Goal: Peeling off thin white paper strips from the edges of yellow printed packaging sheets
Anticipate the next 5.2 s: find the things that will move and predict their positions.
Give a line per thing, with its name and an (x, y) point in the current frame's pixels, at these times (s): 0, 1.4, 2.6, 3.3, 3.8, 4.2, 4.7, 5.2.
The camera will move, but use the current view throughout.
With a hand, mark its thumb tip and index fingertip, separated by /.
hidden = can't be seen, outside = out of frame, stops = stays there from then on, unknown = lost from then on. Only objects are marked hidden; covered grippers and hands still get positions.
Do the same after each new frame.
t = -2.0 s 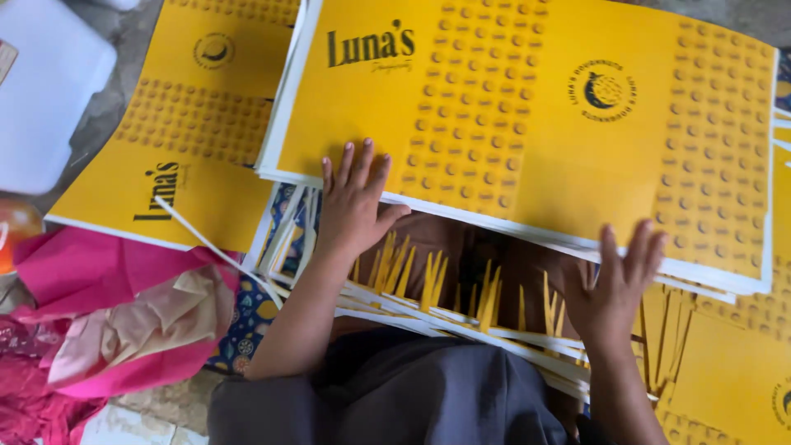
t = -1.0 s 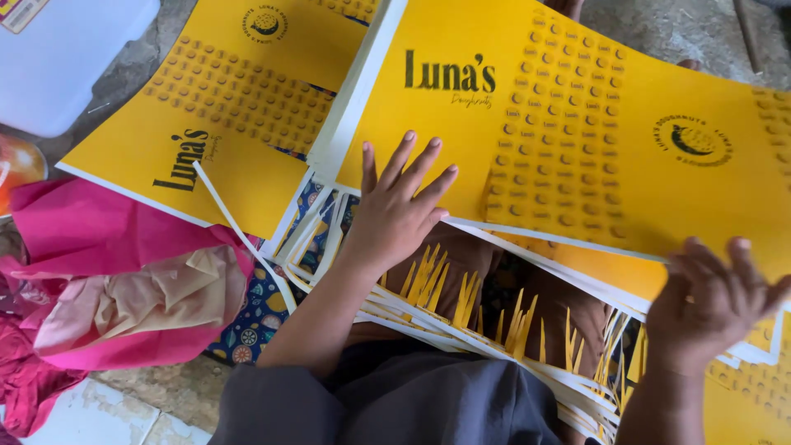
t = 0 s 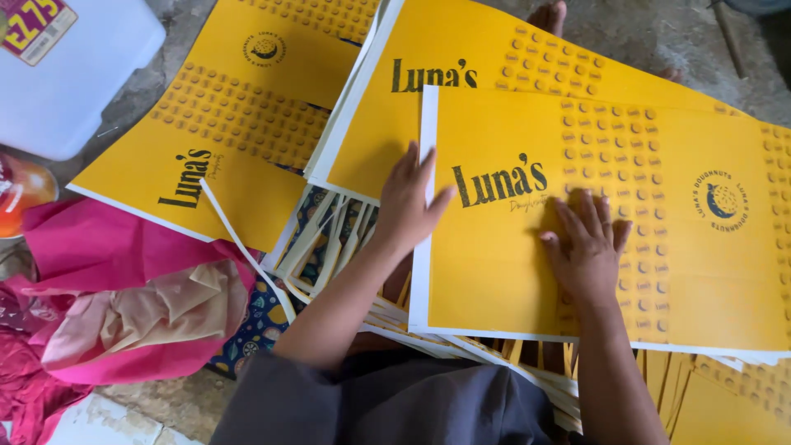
yellow printed packaging sheet: (661, 222) (624, 177) (637, 210) (645, 227) (657, 232) (672, 237) (668, 235) (671, 245)
long white paper strip: (421, 266) (421, 229) (415, 262) (416, 276) (412, 241) (424, 271) (451, 289) (447, 310)
left hand: (456, 187)/(439, 149) (421, 110)/(414, 128) (409, 215)/(397, 241) (415, 223)/(406, 245) (397, 233)/(387, 258) (452, 205)/(452, 189) (491, 204)/(494, 169) (488, 205)/(494, 169)
right hand: (545, 232)/(557, 203) (534, 225)/(548, 189) (531, 222)/(547, 188) (534, 225)/(550, 195) (547, 209)/(563, 181) (478, 307)/(455, 304) (471, 285)/(459, 301) (478, 306)/(458, 314)

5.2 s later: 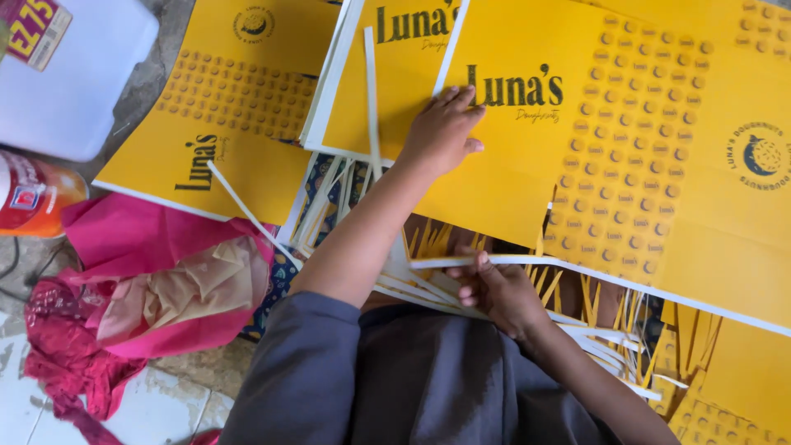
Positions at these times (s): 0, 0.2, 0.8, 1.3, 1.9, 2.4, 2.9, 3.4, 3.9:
yellow printed packaging sheet: (684, 161) (684, 160) (687, 179) (648, 173) (657, 165) (651, 171) (641, 168) (644, 166) (641, 174)
long white paper strip: (451, 261) (455, 241) (484, 292) (489, 262) (555, 278) (566, 324) (534, 306) (550, 320) (595, 316)
left hand: (481, 148)/(483, 110) (475, 152)/(477, 114) (469, 144)/(473, 111) (454, 143)/(463, 116) (676, 204)/(679, 149) (670, 205)/(672, 152) (659, 204)/(666, 150) (667, 203)/(669, 149) (648, 201)/(658, 151)
right hand: (477, 251)/(462, 262) (525, 266)/(498, 262) (561, 296)/(550, 300) (641, 314)/(621, 312) (633, 314)/(620, 320) (626, 336)/(612, 344) (590, 290)/(574, 296) (617, 341)/(593, 338) (725, 347)/(708, 352)

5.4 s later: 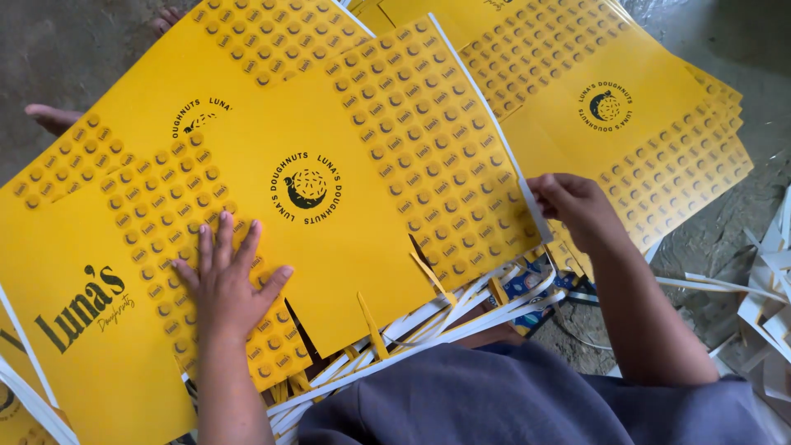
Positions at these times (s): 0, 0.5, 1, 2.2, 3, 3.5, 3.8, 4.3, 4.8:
yellow printed packaging sheet: (253, 241) (249, 251) (256, 255) (264, 256) (265, 258) (275, 255) (285, 245) (286, 190) (496, 25)
short white paper strip: (484, 111) (476, 92) (478, 93) (444, 42) (464, 74) (494, 73) hidden hidden hidden
left hand: (290, 266)/(257, 226) (288, 266)/(255, 224) (287, 267)/(255, 225) (286, 268)/(254, 222) (285, 265)/(253, 220) (285, 265)/(253, 221) (286, 265)/(255, 218) (315, 271)/(286, 227) (396, 290)/(384, 239)
right hand: (544, 181)/(530, 189) (516, 183)/(519, 192) (530, 163)/(518, 171) (473, 82)/(476, 110) (489, 108)/(483, 126) (531, 122)/(521, 134) (505, 151)/(499, 148) (537, 122)/(534, 133) (647, 173)/(643, 177)

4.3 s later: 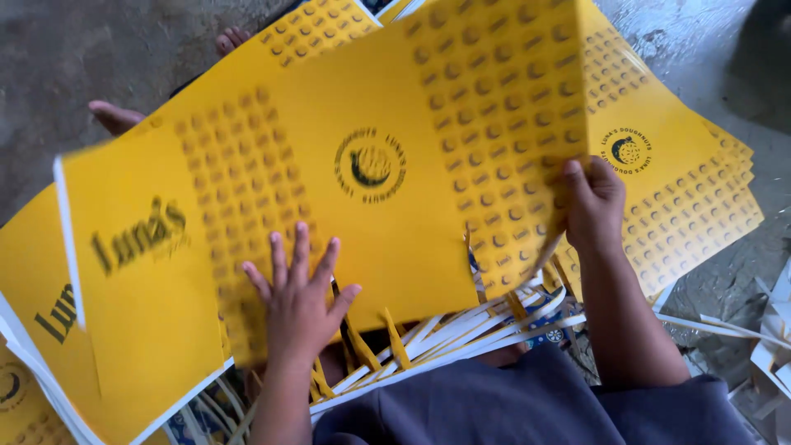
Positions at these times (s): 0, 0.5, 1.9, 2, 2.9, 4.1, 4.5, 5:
yellow printed packaging sheet: (309, 204) (528, 69) (570, 134) stops
left hand: (358, 284)/(335, 239) (432, 309)/(427, 258) (421, 311)/(433, 304) (378, 348)/(389, 336) (273, 412)/(265, 384) outside/(330, 421) (200, 409)/(142, 416) (194, 394)/(160, 374)
right hand: (575, 160)/(570, 170) (673, 216)/(668, 220) (524, 241)/(524, 222) (519, 245)/(516, 231) (403, 353)/(398, 344) (387, 395)/(366, 376) (334, 283)/(316, 266) (328, 283)/(303, 247)

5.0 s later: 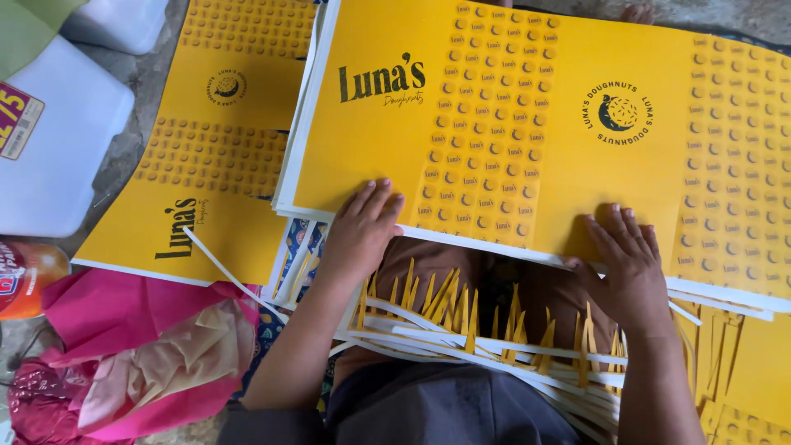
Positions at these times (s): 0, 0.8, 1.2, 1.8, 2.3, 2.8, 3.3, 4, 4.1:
yellow printed packaging sheet: (546, 130) (548, 124) (588, 100) (630, 129) (634, 128) (622, 121) (612, 115) (616, 110) (608, 110)
long white paper strip: hidden hidden hidden (376, 189) (376, 189) (376, 189) (376, 189) (396, 262) (394, 261)
left hand: (401, 232)/(401, 196) (412, 237)/(402, 189) (403, 209)/(398, 185) (462, 328)/(466, 322) (449, 311)/(441, 247) (435, 280)/(425, 249) (380, 191)/(351, 170) (360, 180)/(339, 153) (364, 183)/(340, 154)
right hand: (573, 262)/(587, 219) (577, 243)/(577, 242) (692, 212)/(666, 212) (719, 267)/(722, 252) (567, 252)/(570, 220) (517, 215)/(518, 174) (529, 245)/(527, 208) (524, 241)/(526, 206) (524, 241)/(526, 206)

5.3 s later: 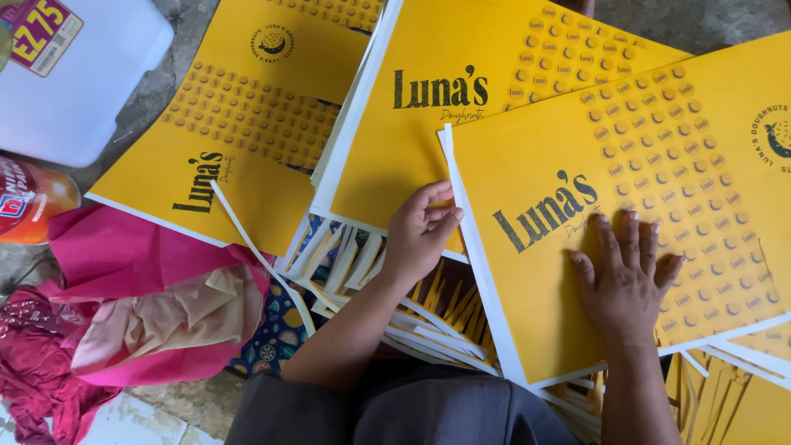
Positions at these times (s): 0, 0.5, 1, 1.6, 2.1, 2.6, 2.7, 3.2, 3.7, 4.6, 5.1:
yellow printed packaging sheet: (729, 185) (734, 183) (740, 182) (741, 183) (742, 183) (741, 181) (740, 180) (735, 180) (737, 178) (775, 198) (788, 225)
long white paper strip: (476, 253) (483, 256) (483, 251) (491, 269) (489, 262) (489, 264) (490, 266) (487, 262) (488, 256) (457, 262) (497, 239)
left hand: (459, 215)/(450, 187) (484, 244)/(481, 230) (475, 239)/(477, 230) (479, 255)/(480, 244) (475, 247)/(476, 242) (478, 251)/(478, 244) (480, 253)/(479, 245) (477, 250)/(477, 242) (487, 269)/(480, 262) (490, 305)/(483, 298) (502, 316)/(487, 293)
right hand: (576, 253)/(600, 217) (577, 253)/(601, 216) (577, 252)/(602, 216) (577, 253)/(602, 216) (578, 253)/(602, 217) (577, 253)/(602, 216) (576, 253)/(602, 216) (577, 255)/(600, 216) (577, 254)/(601, 217) (590, 243)/(615, 211) (644, 334)/(605, 316)

